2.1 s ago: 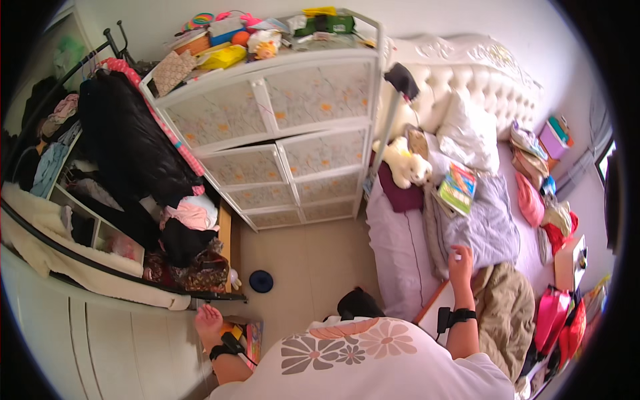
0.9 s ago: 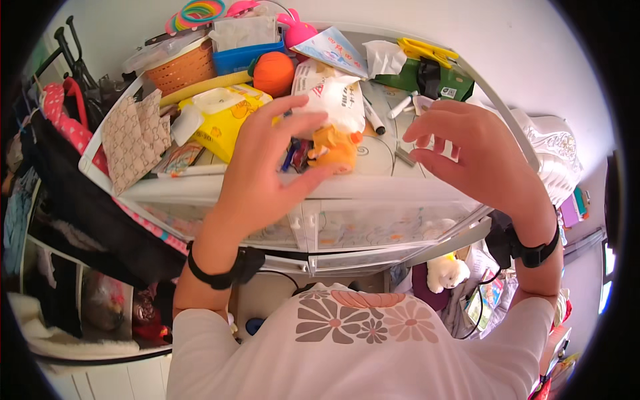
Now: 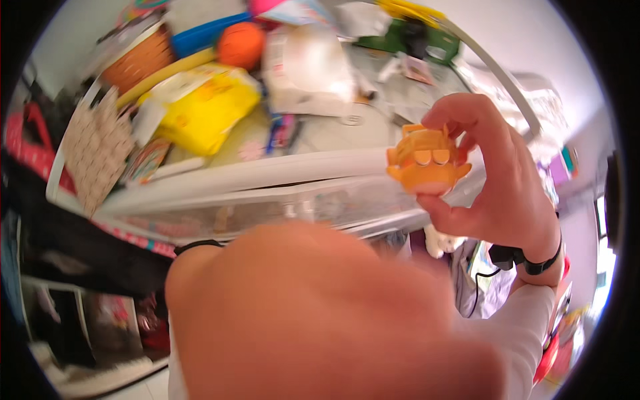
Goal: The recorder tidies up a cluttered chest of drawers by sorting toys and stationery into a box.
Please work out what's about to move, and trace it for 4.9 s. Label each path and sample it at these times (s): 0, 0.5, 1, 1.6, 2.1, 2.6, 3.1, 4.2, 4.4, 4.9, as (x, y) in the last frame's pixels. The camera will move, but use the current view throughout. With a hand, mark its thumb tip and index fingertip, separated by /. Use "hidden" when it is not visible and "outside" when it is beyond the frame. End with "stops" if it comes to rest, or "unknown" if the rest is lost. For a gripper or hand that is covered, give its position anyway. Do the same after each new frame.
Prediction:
yellow-orange toy figure: (428, 162) (490, 209) (431, 174) (439, 225) (448, 244) (381, 286) (266, 362) (145, 354) (153, 352) (153, 357)
orange shoebox: (438, 347) (438, 347) (433, 371) (492, 361) (483, 270) (430, 260) (321, 251) (147, 268) (172, 273) (179, 279)
left hand: (417, 303)/(461, 317) (481, 252)/(508, 190) (454, 202)/(433, 132) (447, 260)/(447, 182) (443, 277)/(466, 213) (368, 270)/(398, 231) (241, 399)/(192, 361) (72, 321)/(52, 306) (78, 319)/(55, 303) (86, 322)/(59, 304)
right hand: (437, 186)/(434, 117) (531, 267)/(535, 263) (416, 384)/(409, 383) (464, 381)/(462, 382) (477, 318)/(474, 316) (484, 317)/(482, 314) (473, 293)/(467, 287) (422, 72)/(424, 68) (423, 78)/(426, 76) (421, 62)/(422, 56)

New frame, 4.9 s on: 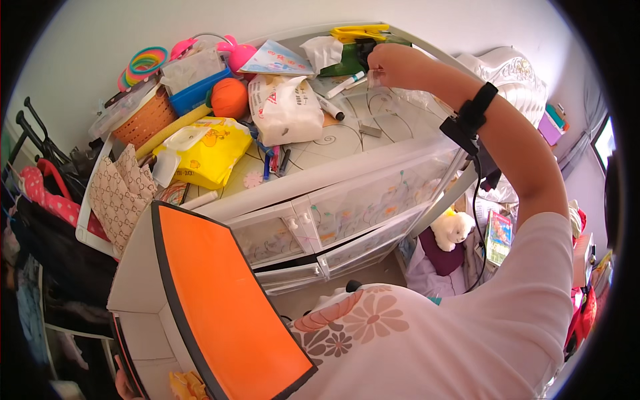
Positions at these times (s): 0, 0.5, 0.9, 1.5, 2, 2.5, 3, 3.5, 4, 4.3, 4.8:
yellow-orange toy figure: (188, 386) (166, 374) (187, 351) outside (541, 346) (519, 354) (463, 321) (334, 315) (308, 321) (292, 324) (267, 328)
orange shoebox: (205, 305) (208, 300) (244, 290) (448, 343) (524, 383) (493, 398) (423, 373) (271, 341) (256, 337) (301, 315) (257, 320)
small flat pinkish packet: (375, 78) (510, 118) hidden hidden hidden hidden hidden hidden hidden hidden hidden
white marker with teal band: (345, 85) (345, 85) (345, 85) (345, 85) (345, 85) (345, 85) (345, 85) (345, 85) (345, 85) (352, 78) (364, 68)
left hand: (120, 356)/(91, 343) (112, 343)/(83, 319) (121, 339)/(127, 333) outside unknown
right hand: (379, 74)/(379, 69) (524, 128)/(528, 113) (491, 333)/(493, 336) (482, 376)/(475, 385) (489, 352)/(484, 359) (486, 346)/(483, 353) (484, 338)/(481, 345) (505, 237)/(505, 236) (421, 104)/(412, 94) (340, 78)/(324, 75) (325, 61)/(320, 57)

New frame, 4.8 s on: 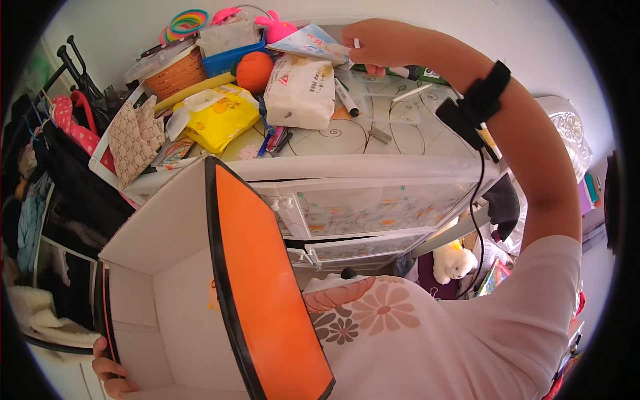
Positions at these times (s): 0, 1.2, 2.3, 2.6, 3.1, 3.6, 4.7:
yellow-orange toy figure: (213, 295) (339, 105) (422, 94) stops
orange shoebox: (210, 285) (326, 130) (400, 92) stops
white marker with teal band: (396, 70) hidden (496, 277) (603, 157) (375, 36) (445, 50) (453, 197)
left hand: (125, 397)/(128, 380) (192, 239)/(133, 201) (421, 286)/(403, 252) (326, 234)/(293, 206) (367, 132)/(353, 128) (349, 134)/(337, 128) (371, 218)/(349, 180)

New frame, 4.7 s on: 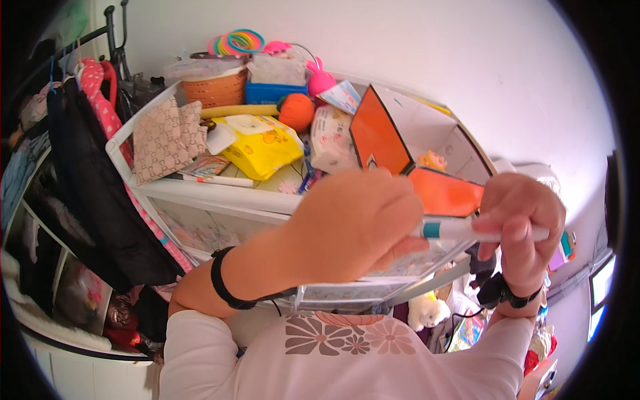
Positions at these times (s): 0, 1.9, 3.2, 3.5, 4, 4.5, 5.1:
white marker with teal band: (475, 231) (547, 234) (343, 193) (377, 188) (340, 148) (382, 222) (342, 233)
clear plastic marker case: (205, 68) (351, 29) (225, 189) (202, 184) (195, 216) (172, 228) (204, 234)
left hand: (410, 248)/(403, 219) outside (208, 249)/(167, 162) (190, 239)/(162, 146) (140, 245)/(148, 132) (100, 176)/(171, 135) (137, 187)/(206, 166)
right hand: (510, 221)/(486, 227) (538, 285)/(540, 263) (234, 253)/(323, 135) (271, 248)/(297, 197) (262, 258)/(261, 222) (246, 266)/(281, 183) (283, 235)/(247, 205)

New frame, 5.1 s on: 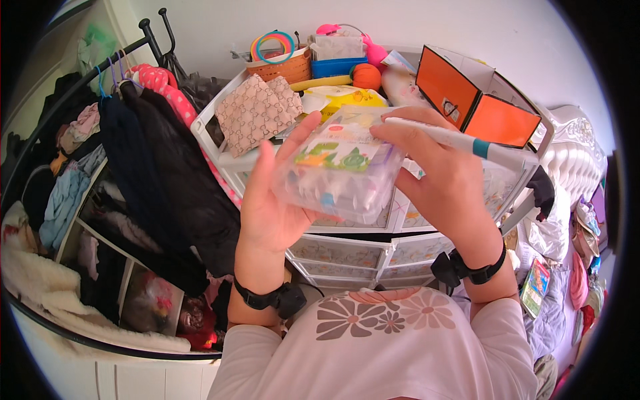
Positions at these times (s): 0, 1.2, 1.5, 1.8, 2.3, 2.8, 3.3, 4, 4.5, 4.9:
white marker with teal band: (455, 140) (495, 136) (480, 142) (470, 152) (449, 131) (424, 128) (455, 69) (349, 51) (276, 131) (284, 114)
clear plastic marker case: (342, 165) (361, 185) (322, 179) (315, 197) (293, 216) (279, 153) (296, 147) (300, 144) (302, 144) (306, 147)
left hand: (267, 133)/(322, 117) (371, 208)/(323, 156) (320, 209)/(231, 133) (334, 224)/(260, 170) (285, 243)/(227, 166) (243, 150)/(247, 114) (245, 150)/(274, 110) (250, 150)/(287, 115) (247, 159)/(271, 114) (272, 191)/(278, 122)
right hand: (405, 159)/(384, 128) (399, 179)/(402, 119) (394, 196)/(401, 134) (385, 200)/(383, 142) (372, 230)/(369, 162) (353, 219)/(346, 132) (381, 120)/(374, 72) (386, 93)/(376, 83) (332, 147)/(290, 112) (344, 151)/(292, 118)

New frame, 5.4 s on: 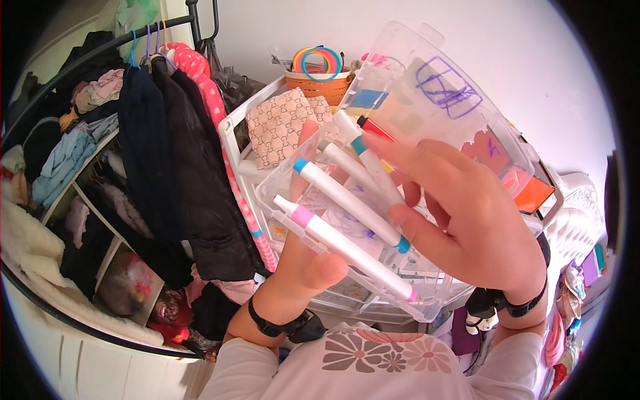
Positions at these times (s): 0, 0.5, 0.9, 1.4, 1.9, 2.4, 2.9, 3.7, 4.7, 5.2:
white marker with teal band: (368, 158) (345, 175) (343, 186) (305, 158) hidden hidden hidden hidden hidden hidden
clear plastic marker case: (370, 190) (362, 187) (357, 191) (318, 161) (360, 200) (369, 226) (376, 235) (395, 266) (238, 12) (279, 36)
left hand: (336, 257)/(330, 135) (344, 248)/(306, 134) (355, 266)/(302, 134) (236, 187)/(280, 131) (318, 210)/(277, 142) (326, 217)/(306, 169) (329, 230)/(313, 193) (365, 269)/(341, 226) (258, 33)/(230, 26) (273, 52)/(259, 43)
right hand: (418, 204)/(378, 135) (405, 201)/(364, 165) (400, 206)/(366, 188) (391, 290)/(437, 110) (421, 218)/(432, 172) (444, 221)/(465, 193) (457, 227)/(473, 206) (497, 235)/(495, 213) (546, 266)/(548, 246) (573, 299)/(572, 296)

